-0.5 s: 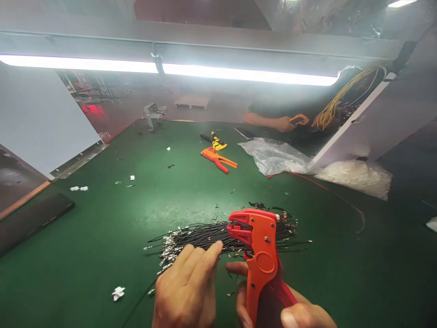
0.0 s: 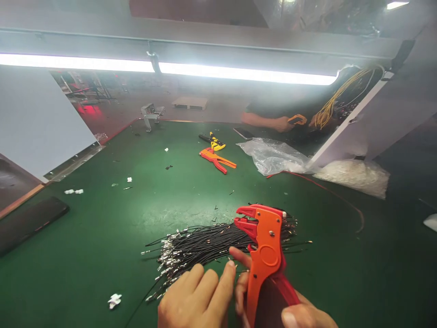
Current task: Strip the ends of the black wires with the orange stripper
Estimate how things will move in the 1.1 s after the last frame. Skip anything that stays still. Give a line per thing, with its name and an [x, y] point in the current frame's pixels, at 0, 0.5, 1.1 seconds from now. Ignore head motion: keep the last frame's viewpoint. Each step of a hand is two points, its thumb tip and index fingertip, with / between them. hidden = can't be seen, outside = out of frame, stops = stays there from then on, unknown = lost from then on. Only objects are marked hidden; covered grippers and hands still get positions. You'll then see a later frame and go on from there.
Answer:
orange and red wire stripper: [266, 253] [271, 247] [273, 244]
thin black wire: [230, 261] [230, 260] [215, 258]
right hand: [289, 325]/[231, 263] [302, 300]/[243, 264] [307, 300]/[246, 249]

